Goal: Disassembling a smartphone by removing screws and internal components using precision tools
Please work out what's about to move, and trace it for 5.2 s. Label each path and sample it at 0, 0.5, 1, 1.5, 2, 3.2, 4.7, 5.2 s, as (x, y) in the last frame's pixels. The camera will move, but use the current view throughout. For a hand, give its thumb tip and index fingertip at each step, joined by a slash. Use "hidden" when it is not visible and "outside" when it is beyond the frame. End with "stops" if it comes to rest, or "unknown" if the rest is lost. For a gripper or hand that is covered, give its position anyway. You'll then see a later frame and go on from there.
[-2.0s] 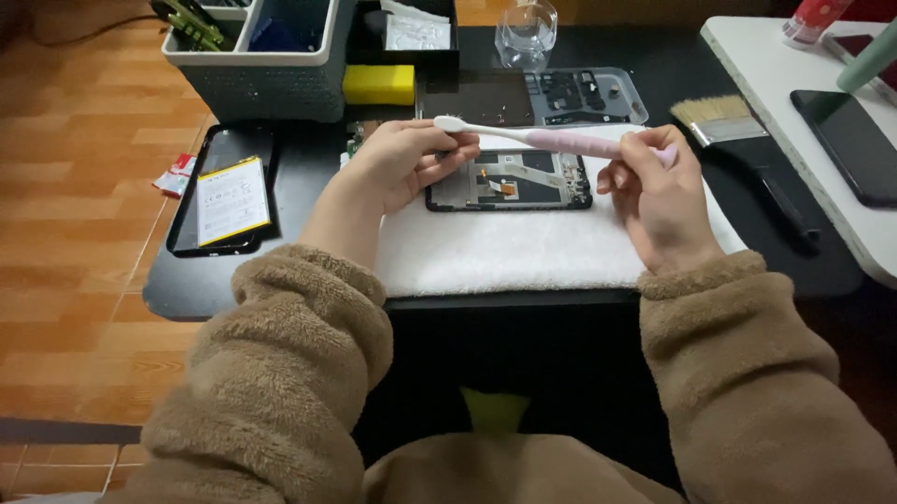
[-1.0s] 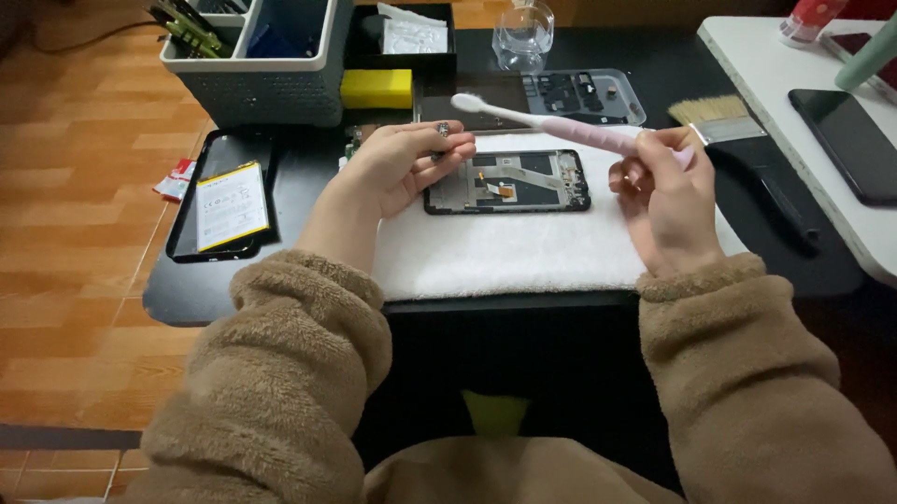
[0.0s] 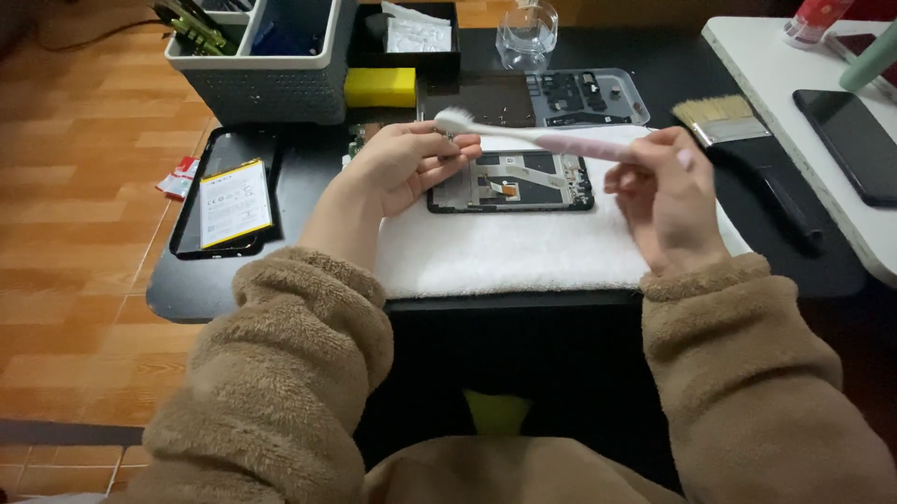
left hand: (460, 150)/(463, 126) (457, 139)/(460, 124) (453, 133)/(458, 127) (458, 136)/(461, 130) (455, 133)/(458, 128) (428, 109)/(444, 129) stops
right hand: (631, 140)/(644, 148) (647, 133)/(656, 140) (625, 141)/(628, 146) (638, 136)/(633, 146) (615, 144)/(613, 148) (618, 145)/(621, 150) stops

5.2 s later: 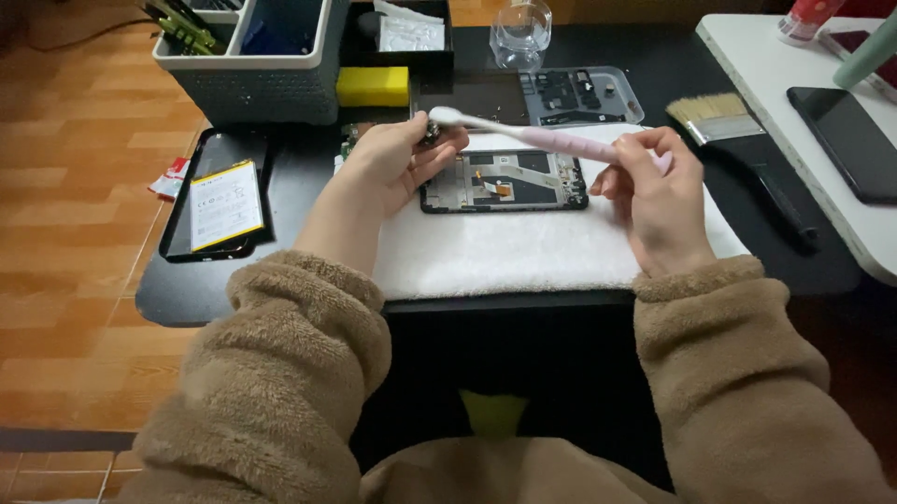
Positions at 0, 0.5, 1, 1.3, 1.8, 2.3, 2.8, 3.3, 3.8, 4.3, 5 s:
pink and white toothbrush: (549, 139) (570, 130) (566, 125) (560, 134) (564, 121) (558, 133) (562, 131) (552, 132) (547, 138) (544, 141) (553, 141)
left hand: (424, 109)/(444, 125) (420, 113)/(444, 127) (422, 114)/(443, 127) (425, 116)/(447, 131) (428, 115)/(449, 132) (425, 116)/(444, 130) (434, 115)/(446, 120) (437, 130)/(445, 113) stops
right hand: (618, 140)/(618, 145) (633, 137)/(637, 141) (633, 131)/(633, 138) (628, 134)/(629, 137) (628, 130)/(631, 139) (629, 136)/(630, 141) (636, 130)/(637, 146) (627, 130)/(626, 147) (621, 137)/(619, 150) (613, 139)/(614, 146) (624, 138)/(624, 149)

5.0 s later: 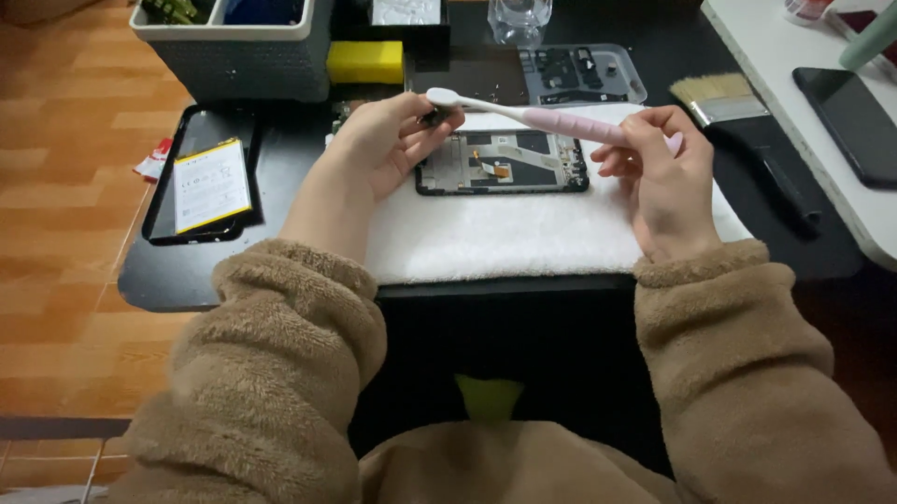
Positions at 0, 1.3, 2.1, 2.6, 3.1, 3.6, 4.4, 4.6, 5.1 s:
pink and white toothbrush: (554, 120) (563, 112) (570, 132) (543, 128) (567, 119) (560, 127) (540, 122) (546, 110) (562, 102)
left hand: (429, 108)/(431, 103) (435, 116)/(441, 99) (431, 104)/(438, 102) (423, 87)/(429, 99) (427, 98)/(434, 102) (429, 96)/(428, 101) (409, 85)/(421, 100) (409, 86)/(419, 96) (423, 89)/(438, 101)
right hand: (627, 117)/(626, 129) (635, 116)/(633, 115) (650, 126)/(654, 111) (614, 123)/(610, 116) (644, 128)/(647, 124) (638, 126)/(635, 125) (613, 119)/(600, 130) (626, 113)/(611, 127) (644, 104)/(628, 120)

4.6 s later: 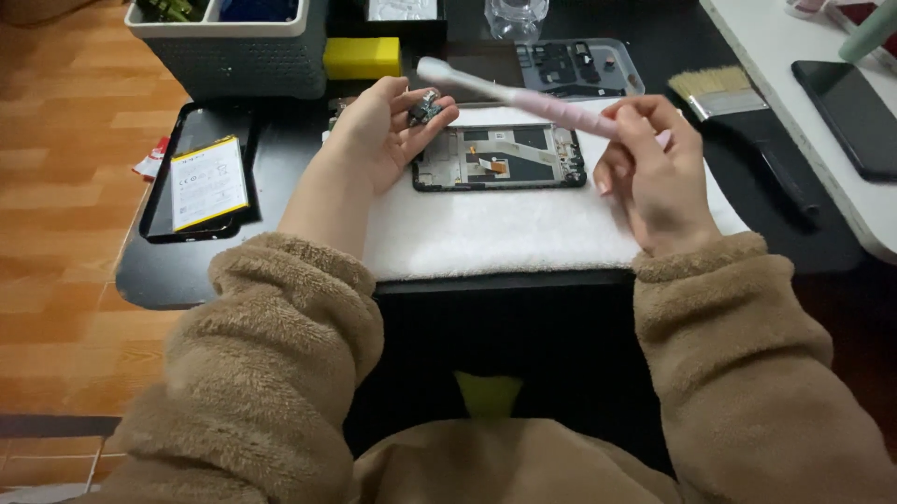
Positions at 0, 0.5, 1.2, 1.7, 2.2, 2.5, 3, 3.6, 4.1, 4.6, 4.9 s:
pink and white toothbrush: (542, 105) (556, 96) (580, 39) (546, 102) (571, 104) (553, 118) (570, 130) (803, 54) (832, 98) stops
small dark circuit board: (423, 108) (419, 108) (416, 110) (421, 119) (426, 116) (425, 103) (427, 104) (433, 108) (456, 92) (434, 94) (437, 100)
left hand: (405, 82)/(416, 92) (420, 85)/(435, 97) (409, 75)/(448, 67) (400, 75)/(457, 62) (388, 70)/(475, 65) (386, 62)/(460, 48) (411, 65)/(465, 44) (438, 68)/(464, 59) (461, 57)/(486, 49) (426, 54)/(465, 44) (411, 47)/(471, 48)
right hand: (622, 107)/(608, 121) (641, 98)/(625, 114) (650, 92)/(641, 95) (619, 103)/(614, 115) (653, 106)/(653, 112) (629, 122)/(628, 137) (650, 132)/(644, 143) (880, 83)/(861, 86) (838, 130)/(853, 105) unknown

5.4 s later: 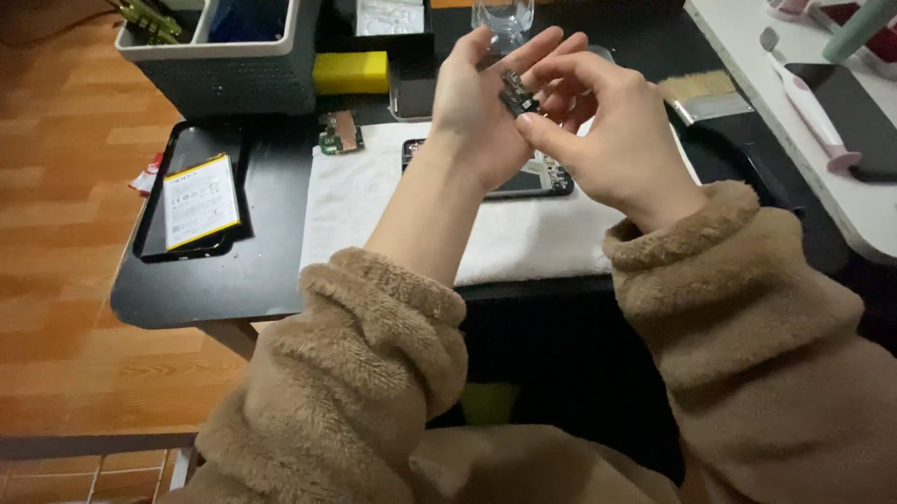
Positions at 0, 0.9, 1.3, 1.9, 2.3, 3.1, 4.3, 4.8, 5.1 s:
small dark circuit board: (517, 95) (576, 105) (597, 124) (584, 133) (572, 155) (555, 160) stops
left hand: (492, 32)/(558, 34) (571, 83)/(578, 87) (592, 101)/(592, 103) (571, 123)/(572, 116) (567, 136)/(556, 122) (522, 135)/(550, 131) (540, 178)/(555, 172) (548, 176)/(557, 174) (542, 178)/(552, 168)
right hand: (526, 122)/(529, 85) (589, 115)/(589, 99) (605, 131)/(603, 112) (591, 168)/(593, 128) (572, 183)/(574, 134) (569, 192)/(563, 155) (562, 178)/(577, 162) stops

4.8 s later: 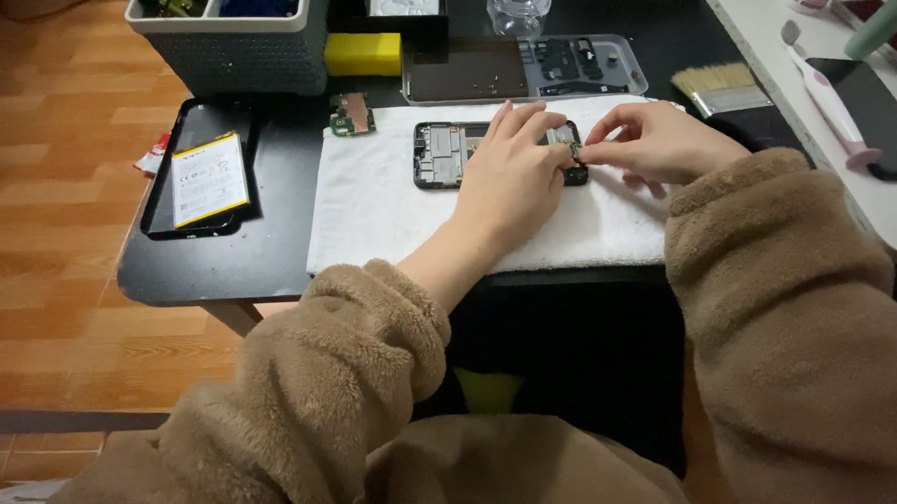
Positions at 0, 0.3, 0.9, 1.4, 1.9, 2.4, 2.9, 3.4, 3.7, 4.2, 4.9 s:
small dark circuit board: (570, 148) (570, 147) hidden hidden (507, 59) (371, 130) (428, 152) (413, 146) (405, 136) (403, 143) (397, 145)
thin metal pry tool with black handle: hidden hidden hidden hidden hidden hidden hidden hidden hidden (562, 130) (523, 155)
left hand: (560, 165)/(569, 164) (553, 168)/(564, 158) (593, 181)/(569, 150) (586, 181)/(582, 135) (497, 49)/(511, 62) (348, 92)/(375, 97) (394, 122)/(432, 118) (405, 127)/(423, 110) (405, 131)/(409, 87) (372, 121)/(402, 96) (370, 128)/(405, 99)
right hand: (575, 164)/(593, 152) (578, 164)/(594, 153) (622, 147)/(625, 127) (659, 146)/(667, 133) (560, 69)/(554, 55) (389, 61)/(372, 30) (414, 9)/(414, 21) outside outside/(515, 23) (517, 115)/(518, 115) (484, 144)/(486, 142)

